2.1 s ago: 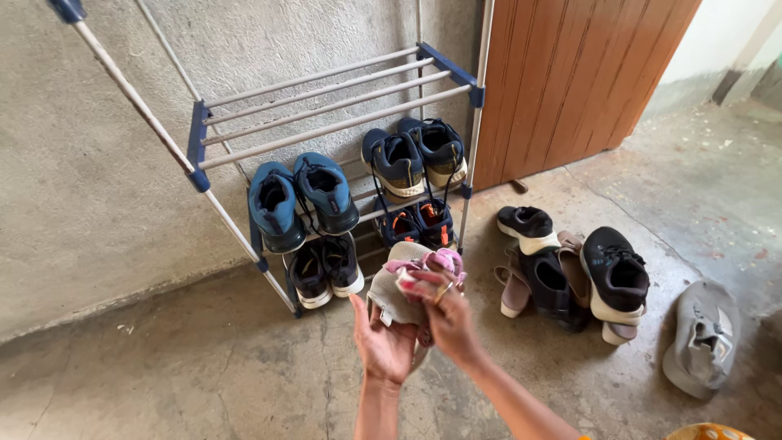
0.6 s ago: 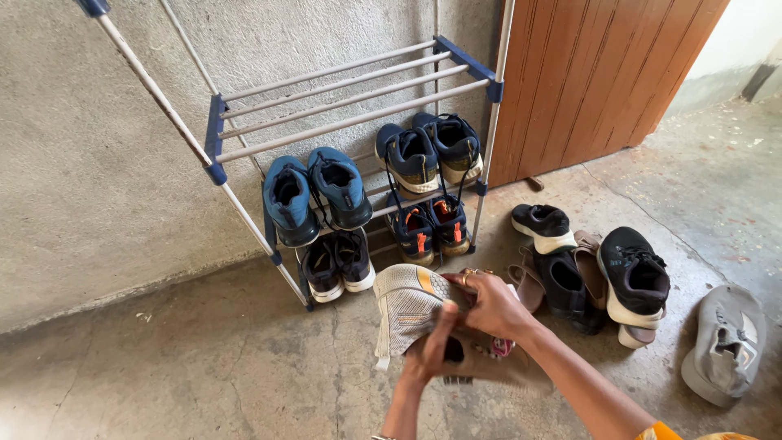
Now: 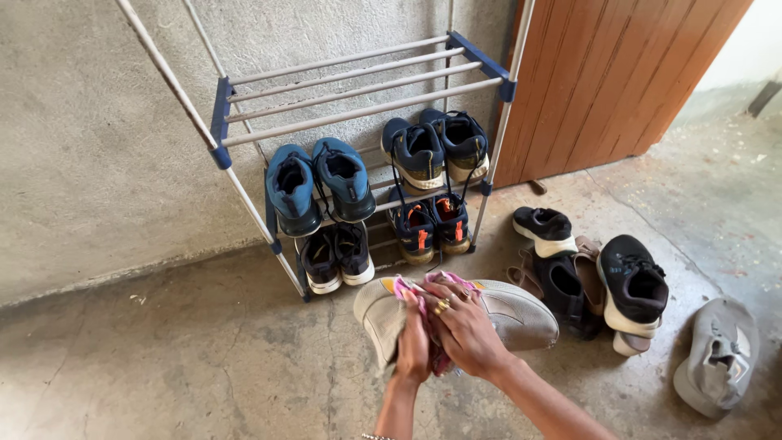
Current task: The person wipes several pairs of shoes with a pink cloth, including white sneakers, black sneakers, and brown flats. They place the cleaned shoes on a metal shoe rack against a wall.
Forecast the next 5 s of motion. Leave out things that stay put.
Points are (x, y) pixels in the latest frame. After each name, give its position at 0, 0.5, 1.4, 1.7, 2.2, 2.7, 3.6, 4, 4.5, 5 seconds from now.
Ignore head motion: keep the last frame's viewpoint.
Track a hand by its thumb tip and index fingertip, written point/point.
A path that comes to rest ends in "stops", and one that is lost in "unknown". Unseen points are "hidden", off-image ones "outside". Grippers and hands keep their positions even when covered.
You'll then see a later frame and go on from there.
light grey sneaker: (455, 315) (422, 323) (435, 312) (420, 287) (438, 294) (412, 313) (411, 325) (416, 320) (440, 302) (425, 318)
pink cloth: (430, 293) (487, 297) (454, 281) (514, 301) (510, 283) (438, 278) (430, 283) (441, 278) (523, 267) (441, 260)
left hand: (404, 295)/(439, 290) (457, 322)/(459, 329) (425, 309)/(446, 298) (394, 297)/(416, 284) (409, 309)/(409, 288) (438, 315)/(446, 305) (449, 314)/(450, 308) (450, 323)/(466, 336) (414, 325)/(436, 305) (382, 309)/(429, 289)
right hand: (430, 318)/(418, 294) (502, 301)/(485, 279) (459, 300)/(446, 279) (531, 269)/(517, 266) (499, 261)/(498, 256) (430, 301)/(417, 287) (442, 298)/(434, 288) (434, 307)/(427, 291) (537, 245)/(520, 249) (445, 270)/(430, 247)

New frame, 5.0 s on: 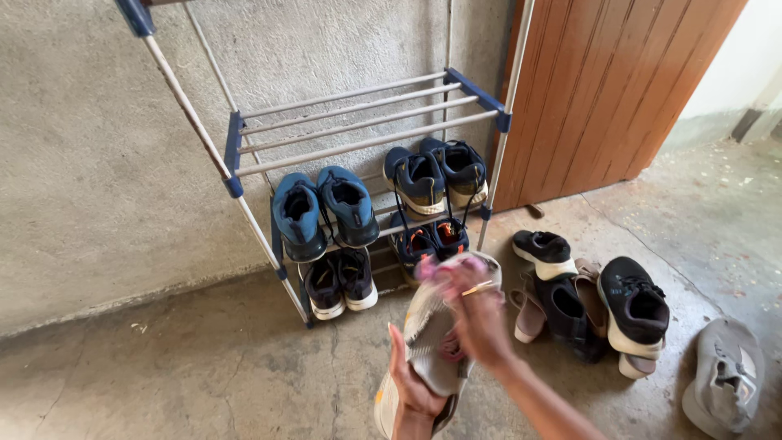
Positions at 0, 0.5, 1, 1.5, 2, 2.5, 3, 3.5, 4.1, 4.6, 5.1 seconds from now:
light grey sneaker: (433, 336) (407, 319) (396, 319) (393, 322) (416, 336) (423, 330) (415, 313) (376, 225) (358, 158) (289, 139) (245, 114)
pink cloth: (447, 279) (424, 346) (441, 339) (419, 324) (452, 269) (448, 252) (444, 287) (421, 303) (407, 201) (343, 121) (302, 119)
left hand: (390, 328)/(435, 307) (362, 323)/(409, 311) (347, 325)/(385, 302) (360, 325)/(390, 302) (384, 328)/(420, 313) (382, 330)/(421, 307) (379, 319)/(420, 299) (339, 247)/(365, 221) (314, 194)/(327, 184) (293, 248)/(268, 225) (295, 247)/(275, 224)
right hand: (452, 288)/(437, 266) (436, 370)/(416, 367) (446, 332)/(439, 312) (430, 341)/(418, 318) (444, 287)/(430, 275) (449, 266)/(442, 250) (448, 308)/(445, 282) (395, 336)/(416, 294) (392, 204)/(387, 218) (340, 138)/(344, 151) (276, 144)/(299, 116)

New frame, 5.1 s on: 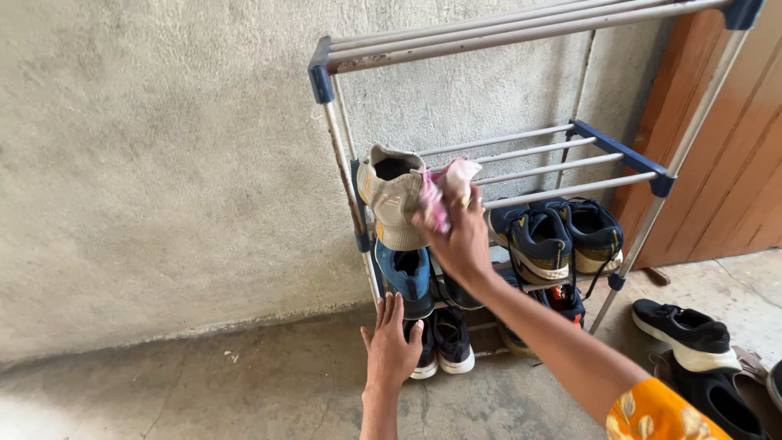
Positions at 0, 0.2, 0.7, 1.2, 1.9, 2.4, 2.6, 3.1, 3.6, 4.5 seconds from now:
pink cloth: (446, 189) (411, 214) (392, 199) (498, 237) outside outside outside outside outside outside
left hand: (419, 324)/(396, 293) (423, 326)/(407, 295) (436, 332)/(420, 298) (487, 342)/(479, 300) outside/(770, 394) outside outside outside outside (578, 421)/outside
right hand: (418, 217)/(441, 185) (400, 258)/(403, 214) (387, 232)/(390, 205) (513, 272)/(493, 236) outside outside outside outside outside outside

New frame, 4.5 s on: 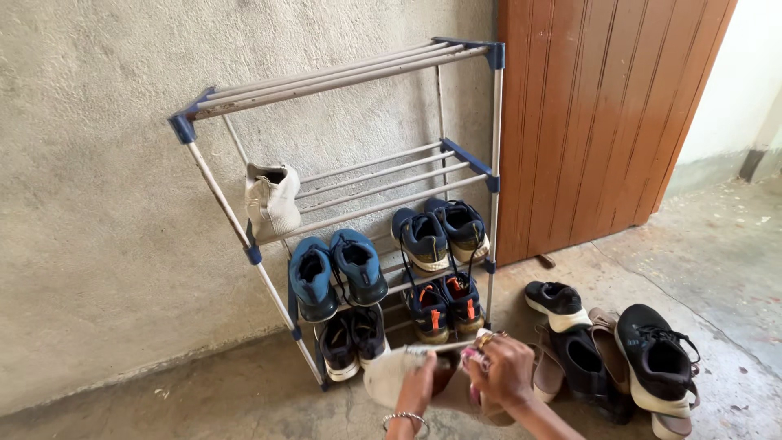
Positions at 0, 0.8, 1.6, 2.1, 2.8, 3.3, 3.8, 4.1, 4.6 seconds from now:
light grey sneaker: (430, 379) (436, 390) (415, 366) (384, 329) (452, 339) (412, 359) (417, 374) (415, 375) (425, 374)
pink cloth: (477, 358) (488, 369) (473, 408) (470, 346) (476, 335) (434, 389) (418, 378) (435, 387) (434, 419)
left hand: (430, 351)/(441, 372) (437, 357)/(455, 362) (373, 377)/(402, 358) (393, 346)/(402, 342) (437, 350)/(450, 351) (370, 358)/(405, 343) (379, 371)/(413, 362) (390, 368)/(420, 358) (388, 372)/(429, 371)
right hand: (471, 349)/(477, 348) (484, 368)/(491, 363) (474, 395)/(474, 393) (479, 345)/(477, 322) (460, 343)/(471, 324) (427, 390)/(423, 374) (429, 403)/(418, 373) (448, 394)/(430, 373) (447, 414)/(431, 400)

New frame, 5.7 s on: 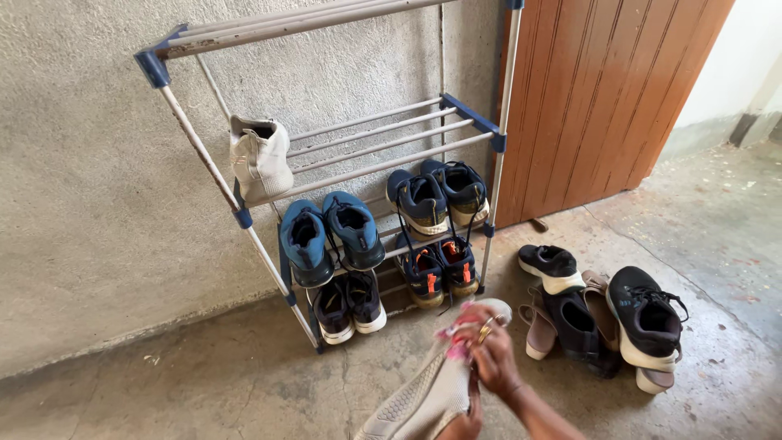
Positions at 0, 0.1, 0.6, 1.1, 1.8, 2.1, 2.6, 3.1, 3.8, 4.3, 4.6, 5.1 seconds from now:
light grey sneaker: (430, 385) (437, 384) (443, 373) (460, 345) (417, 339) (426, 350) (434, 353) (411, 345) (418, 374) (426, 388) (418, 383) (447, 373)
pink cloth: (462, 332) (477, 315) (487, 298) (521, 279) (444, 350) (460, 324) (444, 374) (440, 354) (462, 296) (459, 314) (432, 356) (479, 293)
left hand: (470, 367)/(452, 348) (470, 367)/(451, 347) (436, 353)/(463, 350) (403, 354)/(452, 335) (383, 347)/(421, 328) (399, 350)/(435, 335) (404, 357)/(437, 345) (388, 348)/(427, 332) (462, 369)/(451, 350) (463, 385)/(451, 360) (454, 383)/(448, 360) (464, 384)/(467, 391)
right hand: (475, 343)/(461, 344) (489, 318)/(476, 321) (496, 304)/(488, 302) (516, 293)/(511, 271) (446, 378)/(439, 353) (462, 353)/(451, 337) (452, 388)/(438, 371) (451, 373)/(441, 360) (466, 321)/(462, 300) (467, 324)/(460, 328) (433, 374)/(427, 367) (487, 302)/(481, 296)

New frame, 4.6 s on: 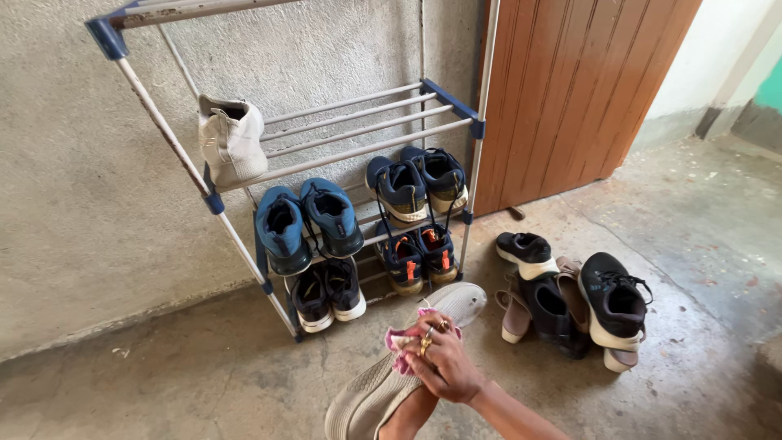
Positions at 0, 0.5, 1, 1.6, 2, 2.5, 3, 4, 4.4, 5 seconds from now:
light grey sneaker: (397, 370) (425, 359) (430, 358) (433, 328) (413, 331) (396, 333) (413, 336) (424, 341) (418, 336) (405, 328)
pink cloth: (409, 342) (455, 280) (446, 273) (464, 251) (438, 283) (415, 334) (425, 312) (430, 356) (424, 346) (417, 340)
left hand: (433, 369)/(427, 347) (442, 370)/(444, 376) (440, 374)/(443, 377) (406, 338)/(434, 321) (386, 335)/(418, 317) (369, 338)/(404, 320) (380, 336)/(413, 319) (372, 345)/(430, 328) (360, 346)/(414, 325) (374, 333)/(408, 317)
right hand: (410, 360)/(404, 354) (463, 288)/(458, 283) (454, 286)/(446, 282) (462, 267)/(457, 252) (442, 307)/(437, 287) (423, 366)/(416, 341) (418, 342)/(410, 321) (438, 368)/(428, 365) (425, 383)/(411, 371) (425, 376)/(409, 362)

